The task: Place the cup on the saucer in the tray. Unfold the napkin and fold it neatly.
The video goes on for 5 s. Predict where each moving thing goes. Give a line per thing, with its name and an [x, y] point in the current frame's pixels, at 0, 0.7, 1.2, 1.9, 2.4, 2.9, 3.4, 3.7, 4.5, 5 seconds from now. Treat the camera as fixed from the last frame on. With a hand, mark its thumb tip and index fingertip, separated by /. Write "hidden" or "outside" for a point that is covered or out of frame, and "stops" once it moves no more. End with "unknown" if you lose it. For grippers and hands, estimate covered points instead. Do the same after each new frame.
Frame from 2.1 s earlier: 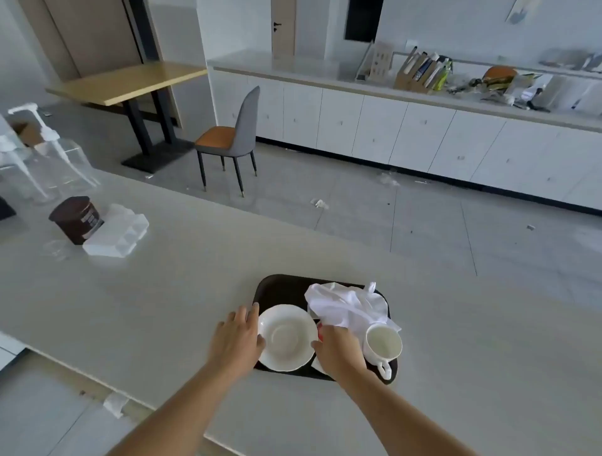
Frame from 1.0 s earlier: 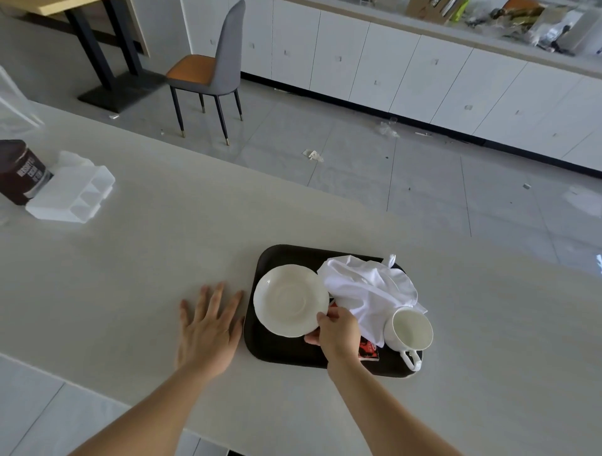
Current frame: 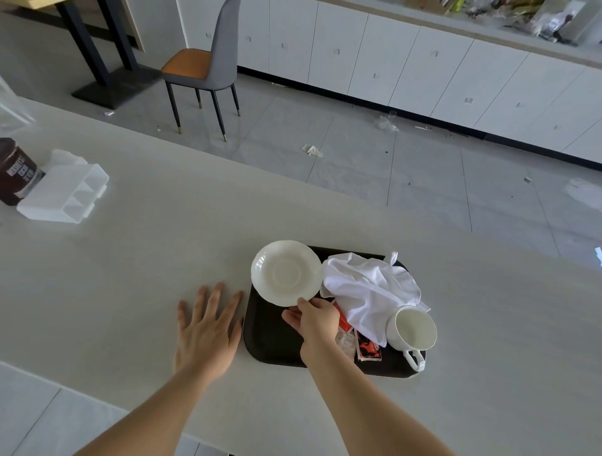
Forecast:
white cup with handle: [411, 332] [411, 332] [411, 332] [411, 332] [376, 295] [293, 260] stops
right hand: [301, 301]/[299, 300] [303, 304]/[305, 300] [423, 346]/[431, 345] [420, 355]/[423, 372] [384, 330]/[388, 346] [293, 275]/[298, 288] [284, 278]/[290, 293] [287, 279]/[288, 294] [283, 279]/[286, 291] [297, 281]/[303, 283]

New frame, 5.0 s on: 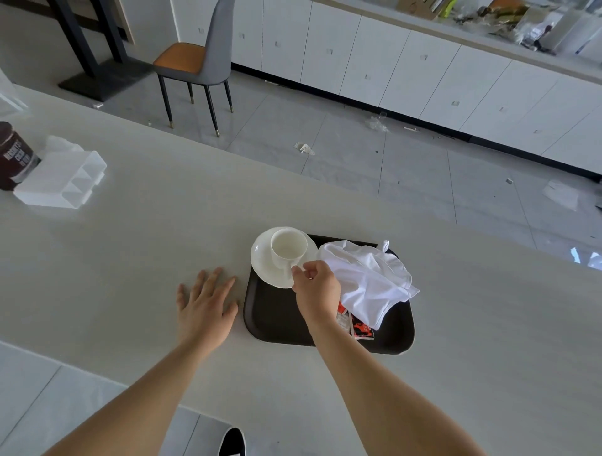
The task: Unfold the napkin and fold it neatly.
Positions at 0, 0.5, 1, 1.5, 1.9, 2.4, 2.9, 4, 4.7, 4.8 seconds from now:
white cloth napkin: [370, 279] [370, 279] [374, 280] [453, 283] [595, 332] [539, 362] [583, 421] [535, 368] [523, 370] [519, 367]
left hand: [232, 302]/[230, 277] [336, 291]/[341, 261] [339, 262]/[342, 259] [419, 242]/[422, 237] [580, 284]/[594, 276] [475, 368]/[464, 347] [512, 379]/[495, 385] [461, 302]/[468, 301] [491, 357]/[476, 324] [488, 358]/[478, 324]
right hand: [295, 264]/[301, 266] [389, 283]/[393, 270] [405, 288]/[397, 285] [504, 274]/[493, 267] outside [595, 407]/outside outside outside [555, 347]/[548, 334] [543, 348]/[545, 335]

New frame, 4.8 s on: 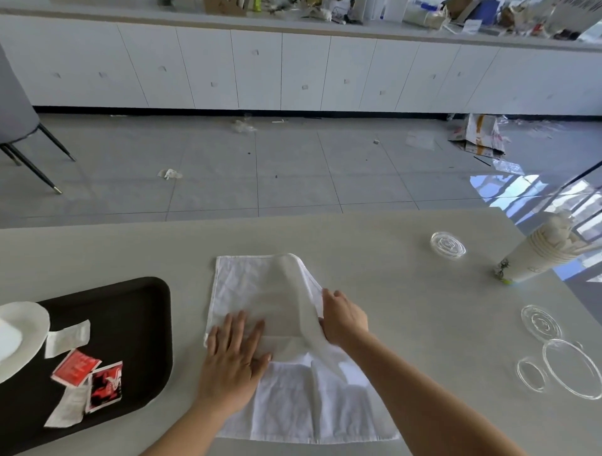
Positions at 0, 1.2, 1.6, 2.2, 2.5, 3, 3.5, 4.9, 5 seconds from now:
white cloth napkin: [296, 351] [301, 336] [301, 342] [301, 341] [300, 343] [301, 344] [299, 342] [290, 309] [289, 306]
left hand: [266, 355]/[257, 321] [262, 374]/[243, 336] [258, 368]/[240, 330] outside/[236, 428] [226, 452]/[225, 453] [209, 424]/[225, 408] [207, 398]/[209, 401] [201, 276]/[199, 287] [202, 268]/[200, 279]
right hand: [321, 319]/[326, 303] [324, 334]/[329, 301] [339, 365]/[345, 328] [398, 401]/[395, 379] [399, 443]/[395, 417] [400, 452]/[403, 426] [416, 430]/[416, 434] [371, 269]/[371, 270] [366, 262]/[366, 263]

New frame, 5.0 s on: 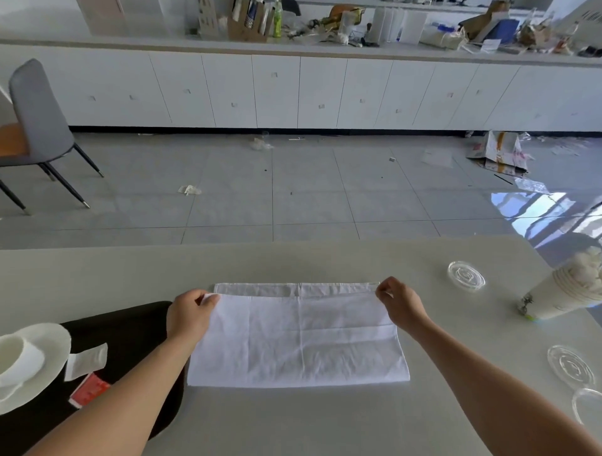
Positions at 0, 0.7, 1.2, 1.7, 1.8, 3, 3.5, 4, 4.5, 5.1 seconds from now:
white cloth napkin: [300, 336] [301, 331] [301, 327] [302, 328] [302, 328] [319, 331] [345, 319] [359, 324] [364, 323] [367, 324]
left hand: [215, 296]/[213, 307] [224, 279]/[218, 280] [260, 353]/[247, 324] [257, 354]/[238, 326] [256, 355]/[230, 330] [266, 309]/[267, 314] [341, 334]/[347, 331] [393, 351]/[395, 352] [401, 372]/[401, 364] [374, 347]/[374, 326]
right hand: [379, 293]/[379, 295] [373, 287]/[374, 283] [273, 340]/[274, 312] [358, 345]/[374, 316] [362, 346]/[378, 317] [302, 290]/[306, 296] [337, 276]/[336, 277] [384, 295]/[384, 297] [401, 305]/[401, 307] [410, 313]/[411, 290]

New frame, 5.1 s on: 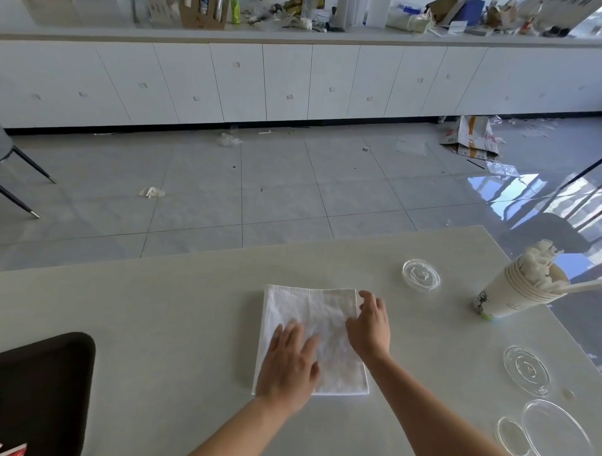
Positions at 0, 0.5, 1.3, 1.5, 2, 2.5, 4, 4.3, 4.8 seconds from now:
white cloth napkin: [311, 339] [309, 342] [244, 382] [240, 383] [237, 387] [231, 422] [242, 400] [243, 401] [238, 403]
left hand: [314, 367]/[316, 343] [296, 342]/[281, 304] [224, 386]/[210, 362] outside/[223, 419] outside outside [191, 378]/[185, 382] [192, 396]/[190, 366] [225, 414]/[216, 372]
right hand: [358, 323]/[361, 296] [329, 328]/[346, 299] [267, 386]/[274, 344] [268, 403]/[275, 361] [279, 452]/[283, 421] [286, 432]/[288, 433] [292, 371]/[291, 365] [282, 373]/[287, 350] [248, 405]/[271, 359]

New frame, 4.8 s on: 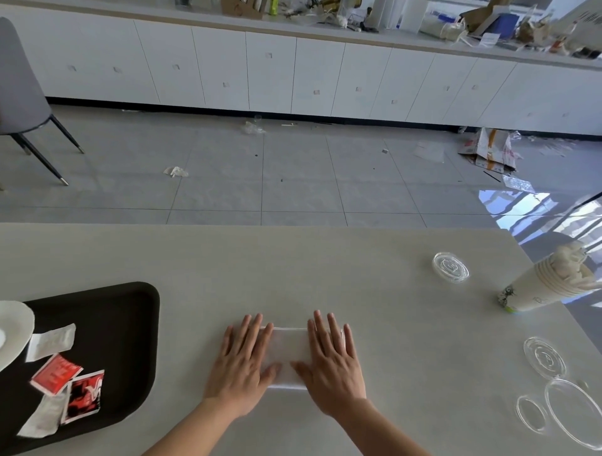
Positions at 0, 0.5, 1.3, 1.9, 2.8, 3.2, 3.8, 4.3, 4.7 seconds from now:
white cloth napkin: [286, 357] [290, 358] [290, 361] [294, 365] [301, 364] [320, 361] [314, 358] [311, 358] [316, 366]
left hand: [275, 365]/[265, 330] [274, 360]/[262, 323] [244, 371]/[234, 380] [246, 379]/[245, 385] [263, 371]/[262, 369] [305, 368]/[311, 365] [330, 389]/[332, 388] [338, 414]/[334, 381] [303, 403]/[309, 404]
right hand: [297, 359]/[315, 324] [303, 358]/[323, 321] [313, 379]/[335, 340] [274, 347]/[278, 329] [340, 366]/[344, 356] [338, 370]/[342, 372] [345, 374]/[342, 375] [333, 337]/[334, 332] [342, 374]/[351, 375]

